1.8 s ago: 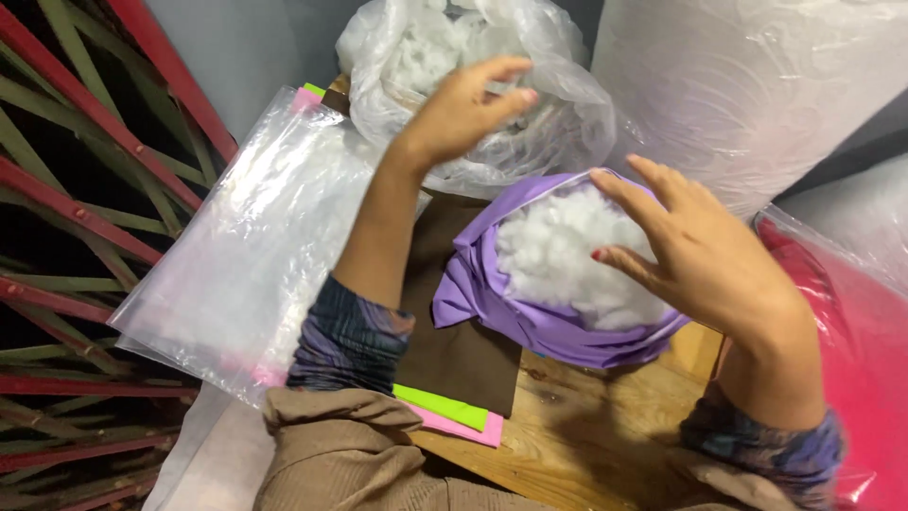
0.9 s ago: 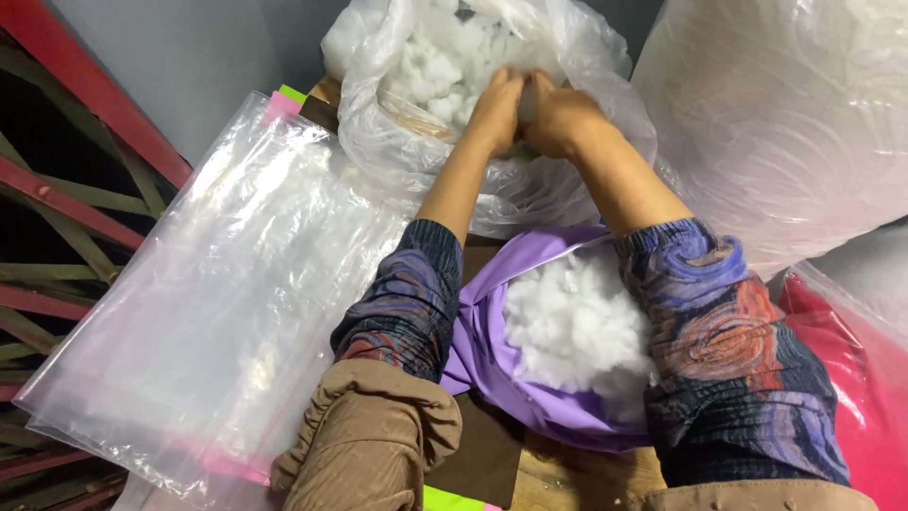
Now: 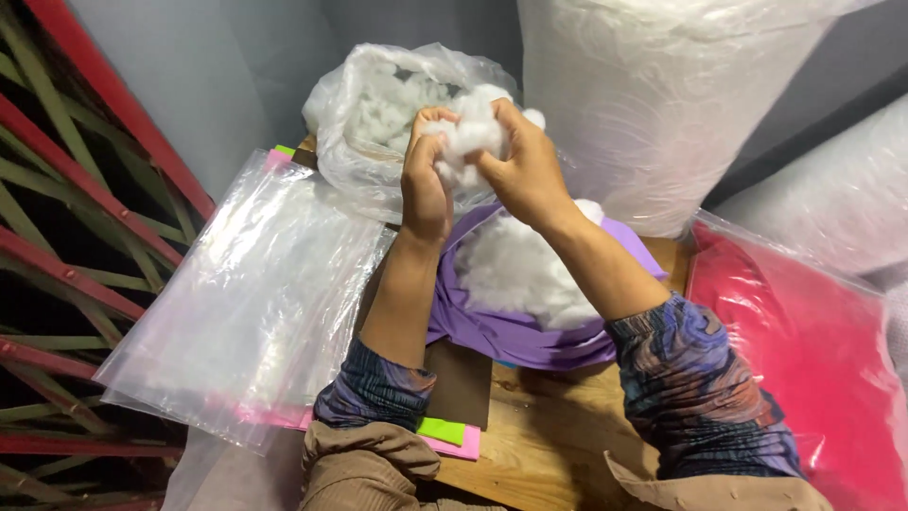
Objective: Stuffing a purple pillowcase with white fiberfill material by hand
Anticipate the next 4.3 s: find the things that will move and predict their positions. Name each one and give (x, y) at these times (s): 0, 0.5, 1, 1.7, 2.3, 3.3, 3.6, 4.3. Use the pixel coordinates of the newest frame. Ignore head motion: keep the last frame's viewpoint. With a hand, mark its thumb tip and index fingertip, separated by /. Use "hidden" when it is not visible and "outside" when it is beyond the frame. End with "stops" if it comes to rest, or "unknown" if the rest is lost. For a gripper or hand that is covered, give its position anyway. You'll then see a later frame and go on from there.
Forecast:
handful of white fiberfill: (475, 135) (504, 137) (554, 171) (562, 180) (569, 197) (529, 186) (536, 185) (567, 219)
left hand: (444, 138)/(453, 118) (479, 144)/(466, 126) (548, 187)/(532, 172) (560, 212)/(546, 197) (573, 233)/(567, 207) (512, 221)/(486, 182) (525, 223)/(513, 182) (566, 256)/(570, 222)
right hand: (467, 157)/(472, 128) (495, 201)/(486, 174) (553, 251)/(546, 223) (626, 232)/(630, 223) (609, 250)/(611, 232) (561, 278)/(558, 255) (631, 259)/(657, 215) (627, 256)/(672, 208)

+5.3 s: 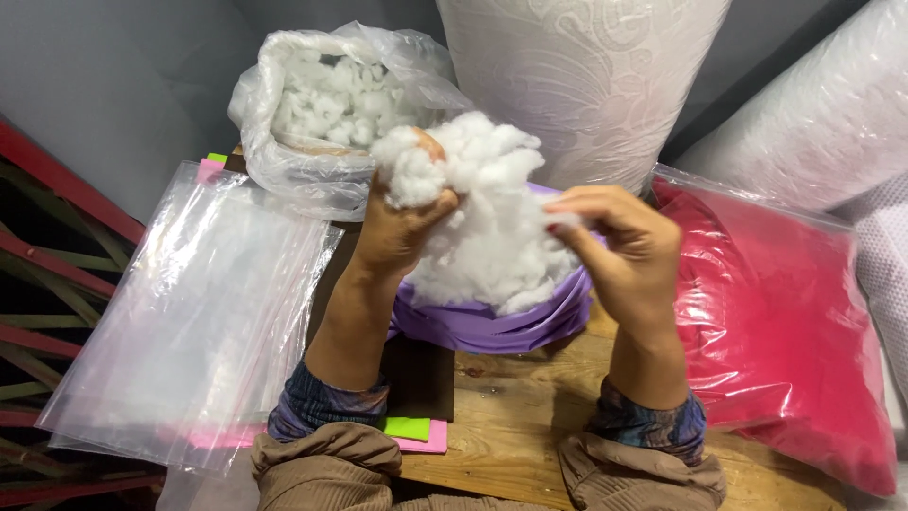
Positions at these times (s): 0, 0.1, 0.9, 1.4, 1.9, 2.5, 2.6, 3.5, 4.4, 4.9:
handful of white fiberfill: (457, 159) (450, 157) (460, 164) (472, 191) (443, 182) (419, 168) (415, 164) (403, 153) (441, 171) (475, 234)
left hand: (464, 204)/(437, 165) (459, 199)/(428, 159) (477, 207)/(450, 181) (491, 235)/(477, 192) (466, 232)/(448, 183) (448, 214)/(427, 179) (441, 210)/(417, 175) (419, 211)/(386, 150) (456, 220)/(445, 176) (500, 275)/(507, 243)
right hand: (545, 221)/(548, 213) (580, 216)/(590, 205) (512, 246)/(512, 233) (516, 244)/(515, 240) (590, 217)/(610, 198) (620, 222)/(630, 211) (629, 227)/(641, 219) (518, 243)/(481, 208) (515, 277)/(509, 242) (540, 229)/(539, 215)

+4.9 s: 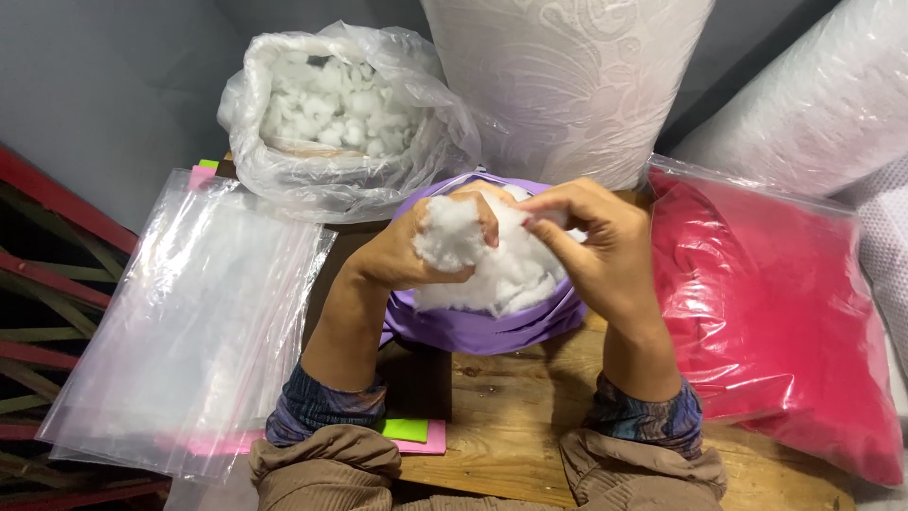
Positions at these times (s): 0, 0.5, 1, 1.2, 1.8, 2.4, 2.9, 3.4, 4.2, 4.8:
handful of white fiberfill: (460, 231) (454, 193) (442, 169) (454, 172) (457, 185) (446, 181) (443, 181) (476, 212) (461, 174) (472, 198)
left hand: (485, 271)/(491, 239) (476, 243)/(468, 198) (475, 198)/(450, 160) (499, 202)/(467, 156) (502, 212)/(481, 170) (471, 197)/(479, 182) (475, 202)/(478, 178) (485, 232)/(513, 157) (458, 189)/(454, 170) (477, 226)/(480, 198)
right hand: (525, 224)/(524, 210) (510, 244)/(509, 234) (529, 243)/(547, 179) (499, 221)/(508, 206) (494, 248)/(493, 242) (516, 227)/(533, 167) (551, 190)/(577, 181) (506, 226)/(512, 206) (495, 238)/(512, 227) (525, 236)/(548, 138)

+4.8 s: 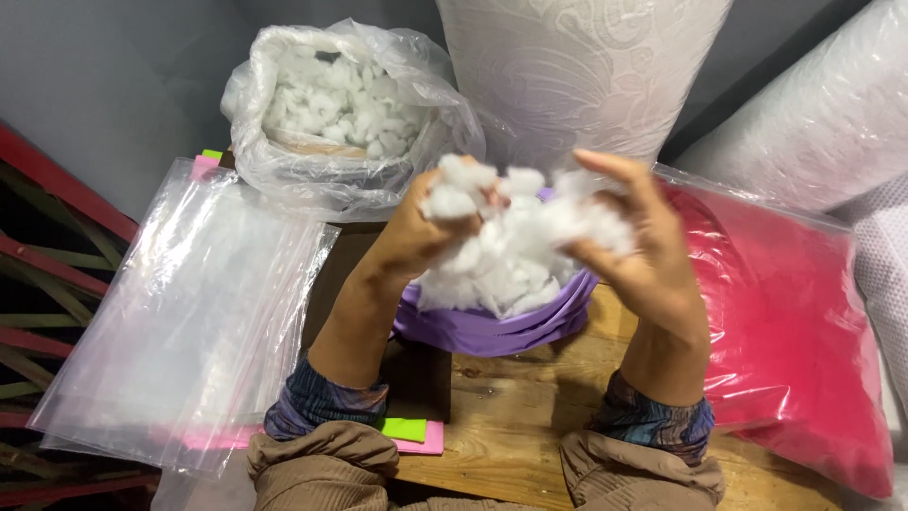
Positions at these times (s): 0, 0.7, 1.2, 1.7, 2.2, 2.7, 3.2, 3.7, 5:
handful of white fiberfill: (490, 196) (517, 247) (510, 235) (534, 228) (669, 201) (506, 232) (422, 182) (444, 181) (447, 166)
left hand: (493, 224)/(498, 196) (512, 257)/(520, 241) (497, 242)/(517, 211) (495, 250)/(517, 216) (472, 225)/(489, 194) (501, 239)/(497, 209) (457, 201)/(449, 178) (480, 201)/(476, 182) (473, 163)/(455, 148)
right hand: (542, 236)/(570, 139) (525, 259)/(533, 249) (534, 285)/(518, 225) (574, 241)/(577, 229) (692, 223)/(706, 194) (520, 277)/(522, 251) (571, 253)/(581, 230) (490, 285)/(499, 267) (583, 196)/(591, 192)

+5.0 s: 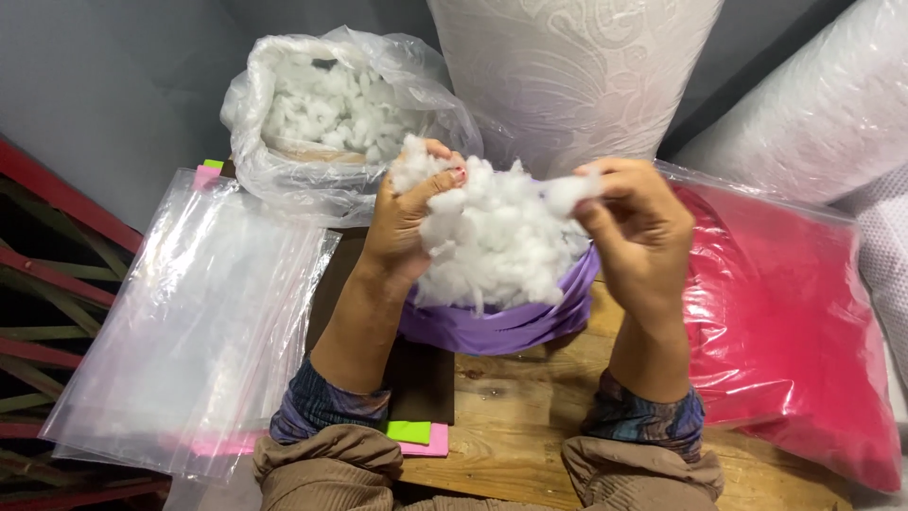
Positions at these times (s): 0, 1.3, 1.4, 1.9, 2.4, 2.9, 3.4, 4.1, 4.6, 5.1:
handful of white fiberfill: (433, 173) (470, 191) (477, 195) (516, 198) (511, 230) (528, 199) (509, 238) (599, 198) (532, 219) (502, 217)
left hand: (459, 169)/(442, 154) (487, 204)/(479, 175) (490, 210)/(485, 173) (490, 233)/(494, 155) (517, 265)/(506, 138) (514, 207)/(506, 168) (518, 239)/(486, 206) (508, 233)/(499, 204) (516, 232)/(500, 213) (471, 170)/(450, 144)
right hand: (568, 197)/(576, 194) (490, 255)/(492, 184) (491, 235)/(498, 201) (562, 215)/(583, 205) (513, 231)/(517, 213) (530, 196)/(546, 190) (495, 258)/(489, 210) (598, 177)/(585, 179) (508, 233)/(539, 163) (523, 259)/(513, 210)

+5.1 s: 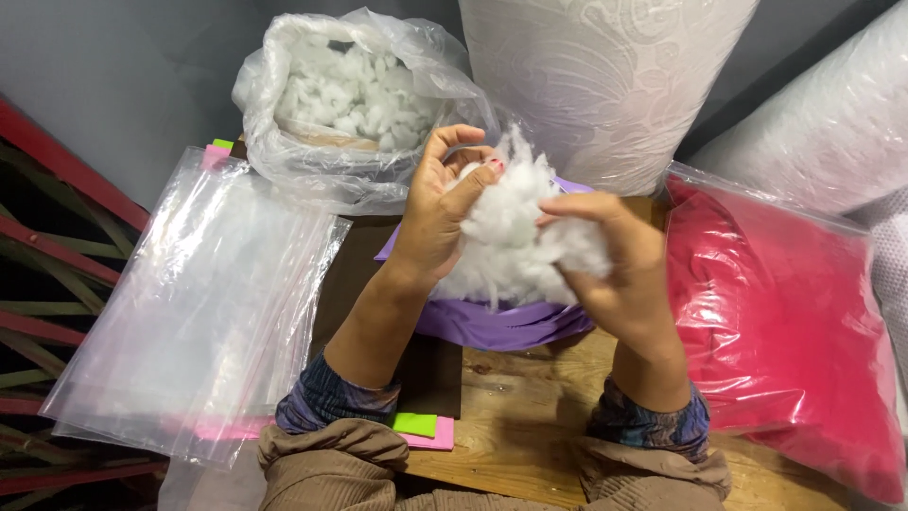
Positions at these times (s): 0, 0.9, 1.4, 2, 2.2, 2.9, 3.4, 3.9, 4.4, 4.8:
handful of white fiberfill: (525, 213) (542, 214) (513, 225) (595, 200) (614, 204) (674, 219) (558, 216) (611, 228) (501, 270) (589, 219)
left hand: (497, 163)/(476, 136) (523, 192)/(515, 158) (497, 167)/(486, 145) (488, 172)/(480, 146) (491, 164)/(484, 145) (503, 184)/(480, 159) (538, 197)/(535, 200) (484, 187)/(500, 132) (476, 191)/(482, 153) (499, 200)/(524, 179)
right hand: (543, 256)/(539, 205) (522, 222)/(535, 212) (532, 255)/(503, 211) (609, 209)/(628, 207) (629, 205)/(666, 209) (688, 218)/(716, 187) (540, 229)/(550, 179) (569, 225)/(588, 213) (493, 282)/(498, 261) (560, 235)/(579, 212)

